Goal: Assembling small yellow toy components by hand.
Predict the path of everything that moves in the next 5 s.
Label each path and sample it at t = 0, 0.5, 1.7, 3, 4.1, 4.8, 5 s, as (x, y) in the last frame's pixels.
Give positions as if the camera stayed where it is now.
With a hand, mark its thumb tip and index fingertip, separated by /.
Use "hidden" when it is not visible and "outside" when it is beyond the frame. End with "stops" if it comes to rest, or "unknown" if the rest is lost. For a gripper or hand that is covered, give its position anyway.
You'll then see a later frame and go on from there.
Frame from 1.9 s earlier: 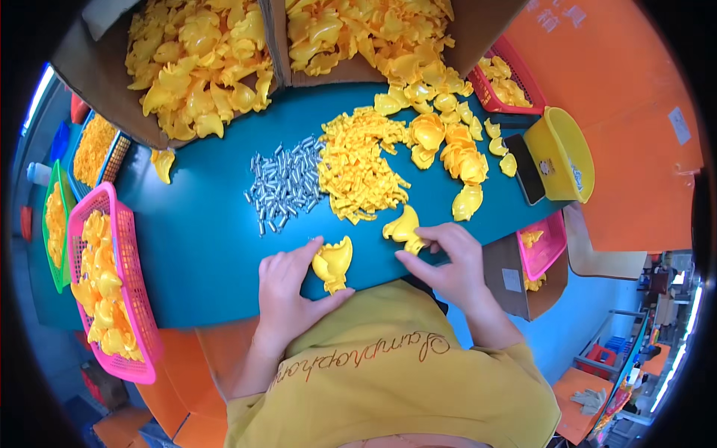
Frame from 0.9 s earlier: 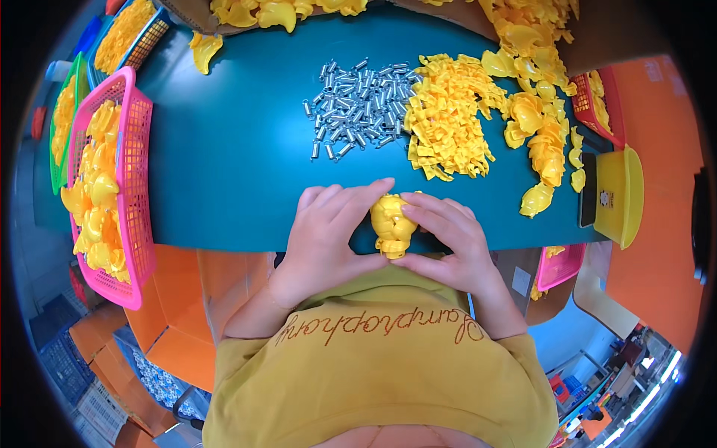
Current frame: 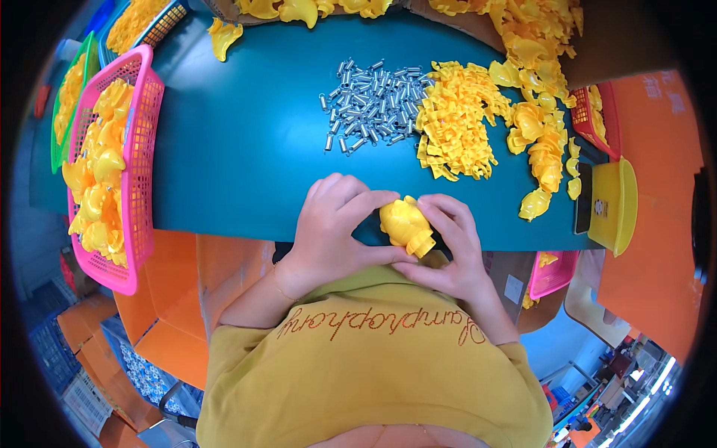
yellow toy body shell: (404, 226) (406, 229) (415, 224) (90, 190) hidden hidden hidden
yellow toy body shell: (224, 37) (224, 37) (224, 37) (224, 37) (250, 146) (382, 218) (382, 220)
small yellow plastic insert: hidden hidden hidden (488, 155) (431, 193) (395, 201) (395, 201)
left hand: (399, 253)/(394, 200) (410, 269)/(393, 209) (399, 240)/(404, 221) (93, 154)/(74, 143) (258, 143)/(255, 114) (378, 240)/(377, 190) (378, 262)/(379, 193)
right hand: (397, 263)/(418, 200) (409, 271)/(419, 212) (418, 242)/(419, 226) (494, 161)/(496, 156) (436, 202)/(439, 190) (403, 210)/(403, 199) (404, 211)/(403, 198)

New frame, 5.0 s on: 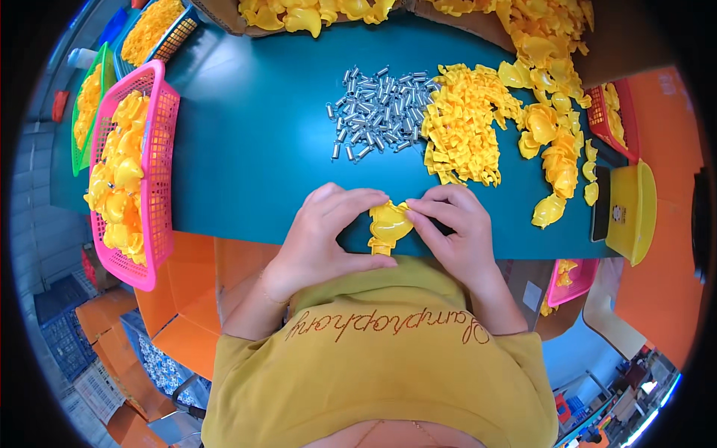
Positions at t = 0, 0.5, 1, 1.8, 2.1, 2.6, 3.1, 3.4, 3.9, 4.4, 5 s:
yellow toy body shell: (389, 226) (387, 227) (387, 225) (394, 226) (394, 228) (393, 230) (392, 231) (391, 230) (391, 226) (396, 224) (403, 217)
small metal spring: hidden hidden hidden (399, 180) (397, 186) (395, 195) (393, 204) (389, 203) (383, 192) hidden hidden
curved yellow toy side shell: hidden hidden hidden hidden hidden hidden hidden hidden (536, 122) (537, 122) (420, 218)
left hand: (385, 267)/(386, 200) (389, 265)/(387, 196) (389, 264)/(387, 195) (389, 265)/(386, 177) (386, 269)/(387, 173) unknown
right hand: (413, 217)/(410, 205) (407, 216)/(402, 201) (420, 232)/(397, 205) (417, 191)/(408, 178) (422, 213)/(403, 202) (419, 213)/(405, 205) (393, 218)/(395, 200) (388, 223)/(389, 196) (509, 135)/(526, 123) (512, 138)/(535, 134) (427, 240)/(427, 201)

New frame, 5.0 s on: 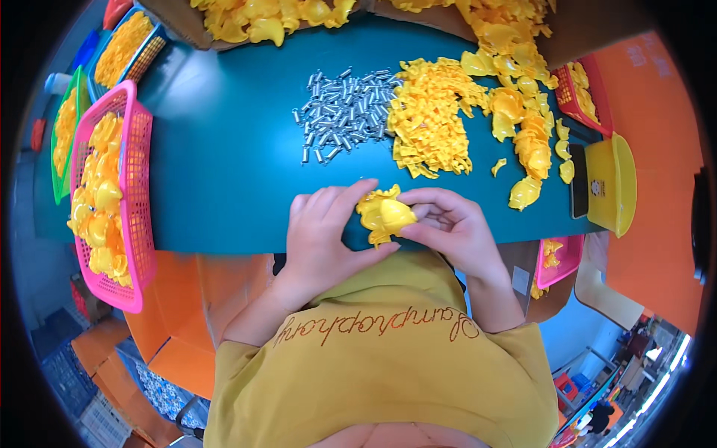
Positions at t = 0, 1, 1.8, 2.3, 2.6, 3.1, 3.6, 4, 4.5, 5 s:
curved yellow toy side shell: (393, 214) (376, 210) (362, 219) (368, 218) (373, 217) (370, 217) (372, 218) hidden hidden hidden
small yellow crescent piece: (499, 167) (499, 167) (499, 167) (499, 167) (499, 167) (525, 157) hidden hidden hidden hidden
left hand: (386, 246)/(375, 186) (391, 239)/(377, 183) (368, 247)/(370, 189) (375, 249)/(371, 188) (379, 252)/(372, 186) (380, 254)/(369, 186) (382, 253)/(372, 186) stops
right hand: (403, 235)/(398, 197) (381, 223)/(383, 197) (363, 254)/(362, 218) (383, 237)/(383, 218) (530, 140)/(534, 132) (527, 159)/(527, 148) (529, 88)/(527, 76) (398, 235)/(390, 206) (380, 239)/(373, 216) (459, 7)/outside

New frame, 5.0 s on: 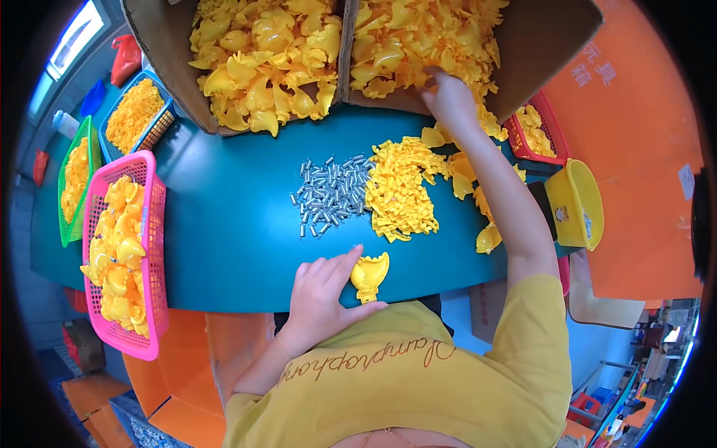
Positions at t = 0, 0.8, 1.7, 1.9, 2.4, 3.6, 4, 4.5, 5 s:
yellow toy body shell: (369, 276) (364, 275) (368, 282) (369, 280) (371, 277) (363, 284) (374, 284) (338, 275) (123, 280)
small metal spring: hidden hidden hidden hidden hidden (353, 295) (395, 284) (359, 283) hidden
yellow toy face shell: (427, 81) (423, 264) (381, 282) (377, 279) (378, 275) hidden hidden hidden hidden
left hand: (377, 305)/(359, 249) (369, 304)/(355, 250) (368, 306)/(366, 249) (370, 304)/(364, 246) (372, 302)/(362, 245) (365, 311)/(360, 266) (367, 299)/(366, 276) (328, 292)/(318, 275) (110, 271)/(98, 254)
right hand: (418, 83)/(427, 71) (422, 278)/(427, 245) (380, 317)/(377, 267) (378, 316)/(373, 265) (386, 310)/(378, 265) (375, 301)/(378, 260) (379, 292)/(373, 276) (381, 285)/(379, 266) (408, 239)/(412, 233)

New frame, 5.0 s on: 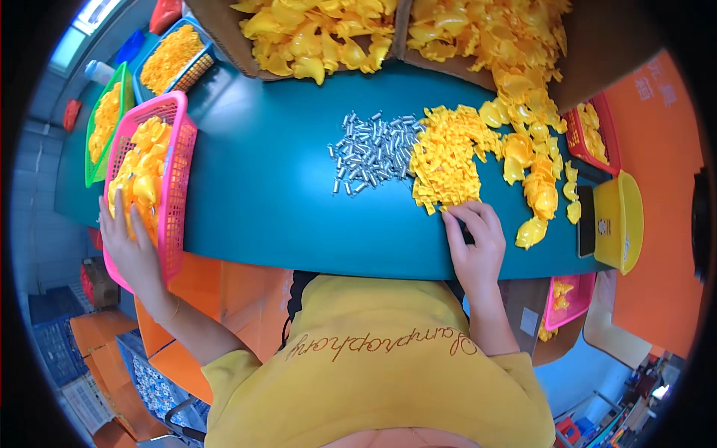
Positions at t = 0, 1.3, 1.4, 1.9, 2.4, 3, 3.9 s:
small yellow plastic insert: (444, 208) (407, 235) (405, 236) (402, 238) (404, 237) hidden hidden
small metal spring: hidden hidden hidden hidden hidden (404, 167) (398, 229)
left hand: (127, 209)/(116, 191) (389, 239)/(392, 226) (391, 250)/(395, 223) (396, 288)/(393, 232) (398, 287)/(396, 233) (395, 288)/(400, 233) (390, 290)/(394, 230)
right hand: (449, 216)/(454, 210) (416, 242)/(415, 234) (414, 244)/(412, 236) (410, 248)/(411, 240) (420, 255)/(413, 243) (410, 167)/(411, 157) (403, 233)/(399, 223)

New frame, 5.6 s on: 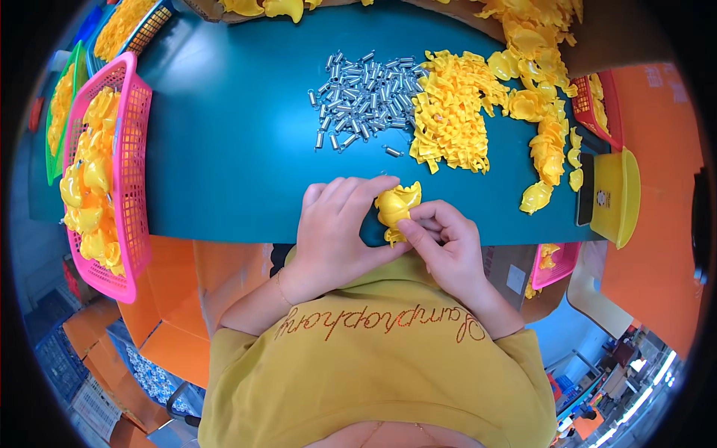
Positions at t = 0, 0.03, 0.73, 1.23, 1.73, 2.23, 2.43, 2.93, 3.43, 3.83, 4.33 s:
yellow toy body shell: (400, 209) (401, 210) (396, 210) (393, 214) (398, 215) (394, 216) (395, 217) (393, 221) (394, 217) (404, 218) (413, 233)
small metal spring: hidden hidden (386, 175) (385, 176) (390, 178) (386, 176) hidden hidden hidden hidden (368, 232)
yellow toy face shell: hidden hidden hidden (530, 54) (468, 218) (443, 215) (434, 227) (409, 222) (402, 217) (412, 216) (417, 230)
left hand: (401, 239)/(396, 184) (401, 239)/(397, 184) (390, 242)/(393, 187) (396, 248)/(395, 184) (391, 251)/(399, 183) (387, 251)/(396, 184) (388, 250)/(398, 183) (383, 249)/(398, 185) (390, 247)/(397, 181) (389, 240)/(395, 189) (399, 265)/(398, 205)
right hand: (402, 226)/(405, 218) (401, 227)/(404, 218) (386, 241)/(395, 223) (536, 59)/(532, 44) (479, 210)/(463, 196) (432, 256)/(444, 198) (420, 271)/(433, 208) (397, 262)/(409, 204) (397, 255)/(401, 196) (401, 263)/(411, 206) (419, 262)/(425, 206)

